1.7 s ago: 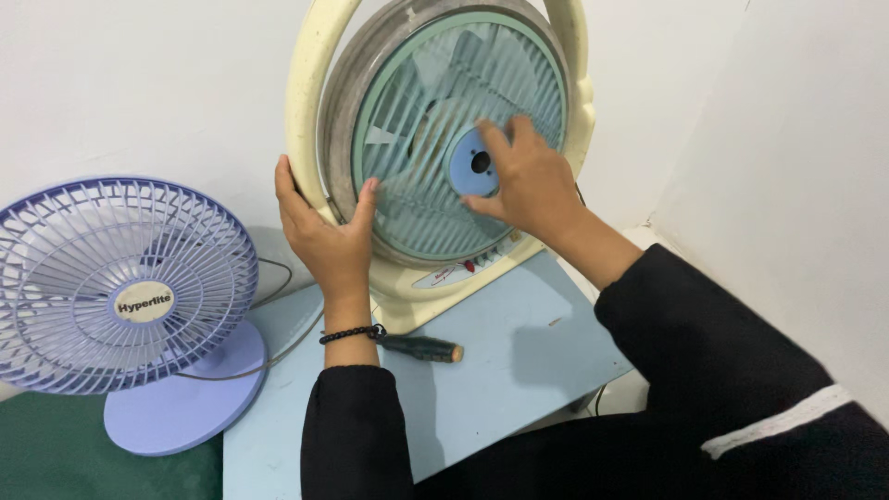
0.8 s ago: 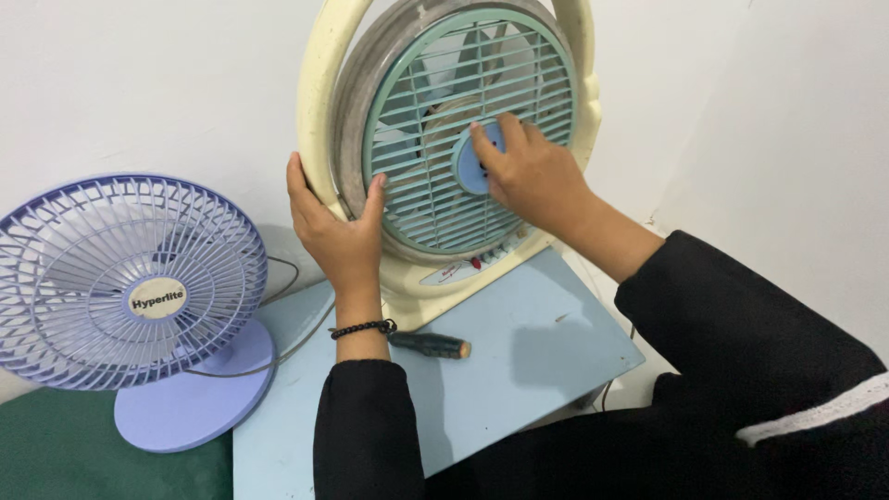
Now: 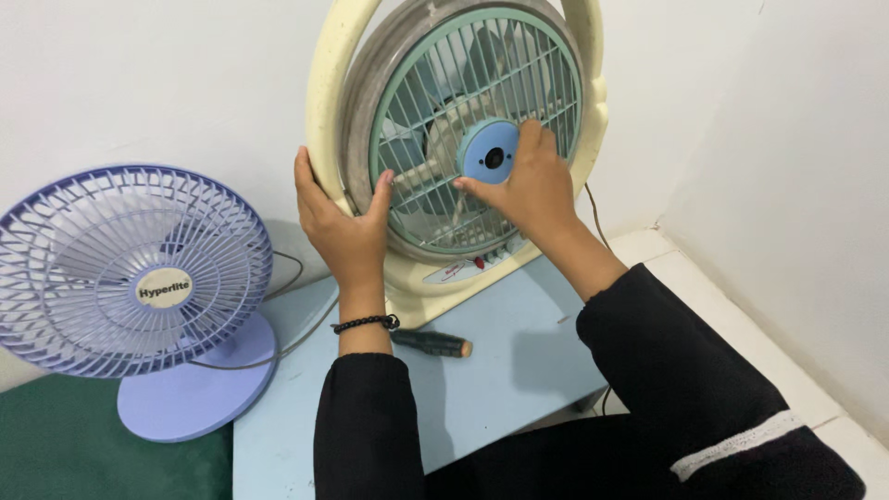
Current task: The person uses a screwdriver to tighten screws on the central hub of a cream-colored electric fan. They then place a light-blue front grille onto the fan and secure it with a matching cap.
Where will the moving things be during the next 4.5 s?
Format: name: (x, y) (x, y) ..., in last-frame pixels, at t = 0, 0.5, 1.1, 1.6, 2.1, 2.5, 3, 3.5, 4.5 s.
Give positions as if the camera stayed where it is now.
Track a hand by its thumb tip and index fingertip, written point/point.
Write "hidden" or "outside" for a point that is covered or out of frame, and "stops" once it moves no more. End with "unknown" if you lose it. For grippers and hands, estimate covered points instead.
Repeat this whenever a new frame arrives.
right hand: (457, 189)/(520, 133) (499, 184)/(471, 122) (470, 196)/(509, 127) (483, 208)/(505, 115) (496, 200)/(481, 126) (480, 203)/(490, 120) (504, 172)/(460, 133) (485, 203)/(485, 121) (491, 208)/(476, 135)

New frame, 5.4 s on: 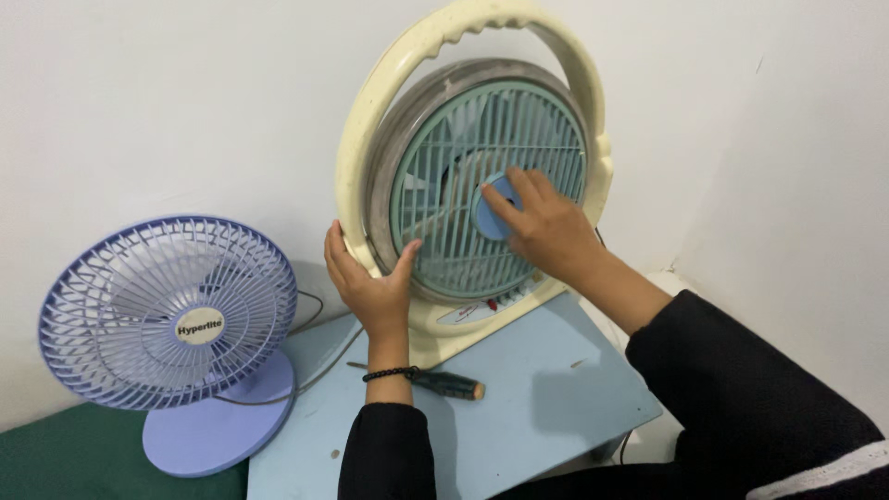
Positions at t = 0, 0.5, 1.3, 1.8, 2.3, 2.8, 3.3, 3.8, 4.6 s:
right hand: (517, 237)/(488, 188) (476, 242)/(519, 178) (511, 244)/(489, 184) (484, 246)/(513, 171) (506, 247)/(490, 180) (481, 246)/(516, 176) (508, 245)/(487, 181) (475, 241)/(520, 176) (510, 245)/(489, 182)

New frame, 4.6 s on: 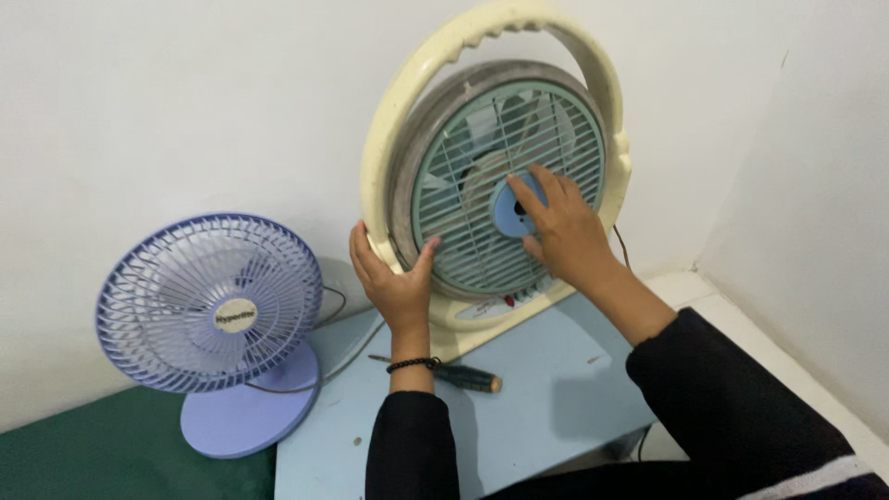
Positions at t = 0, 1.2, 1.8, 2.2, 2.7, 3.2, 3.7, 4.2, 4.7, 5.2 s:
round green and blue cap: hidden outside outside outside outside outside (399, 465) (579, 353) (604, 322) (535, 206)
left hand: (438, 240)/(359, 223) (442, 234)/(364, 216) (217, 464)/(192, 463) (206, 492)/(143, 496) outside/(157, 492) (204, 464)/(199, 449) (372, 434)/(387, 419) (481, 335)/(442, 309) (388, 216)/(354, 206) (383, 218)/(351, 206)
right hand: (528, 241)/(510, 178) (527, 337)/(544, 312) (518, 337)/(517, 327) (358, 417)/(352, 412) (360, 417)/(356, 412) (363, 413)/(359, 406) outside/(412, 418) (551, 379)/(590, 319) (572, 346)/(621, 294) (525, 241)/(543, 165)

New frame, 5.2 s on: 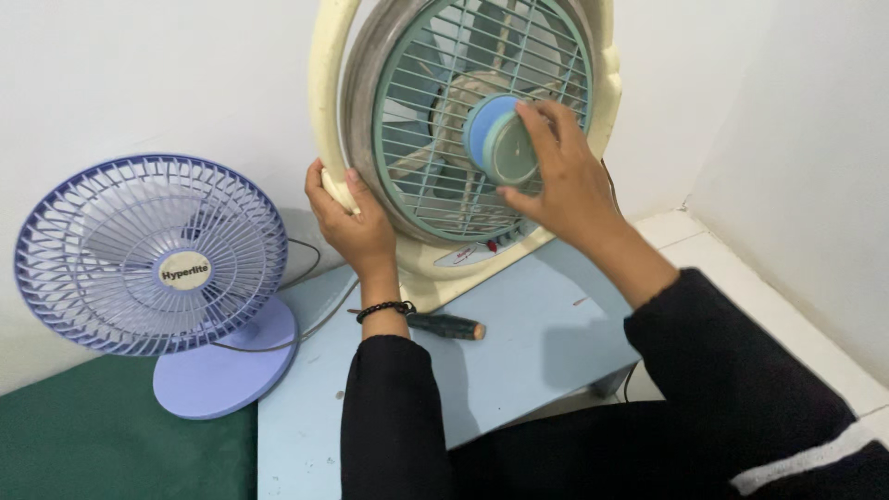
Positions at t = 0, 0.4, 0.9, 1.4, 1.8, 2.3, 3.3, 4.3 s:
round green and blue cap: (513, 149) (490, 144) (492, 131) (494, 138) (486, 138) stops
left hand: (351, 172)/(317, 160) (349, 172)/(313, 161) (346, 171)/(313, 159) (357, 167)/(316, 157) (354, 168)/(310, 158) (358, 167)/(314, 158) (387, 162)/(313, 155) (380, 169)/(312, 161)
right hand: (506, 193)/(522, 105) (510, 183)/(483, 113) (470, 169)/(531, 114) (494, 183)/(524, 79) (500, 178)/(501, 105) (512, 167)/(477, 113) (507, 176)/(479, 104) (506, 180)/(478, 104)

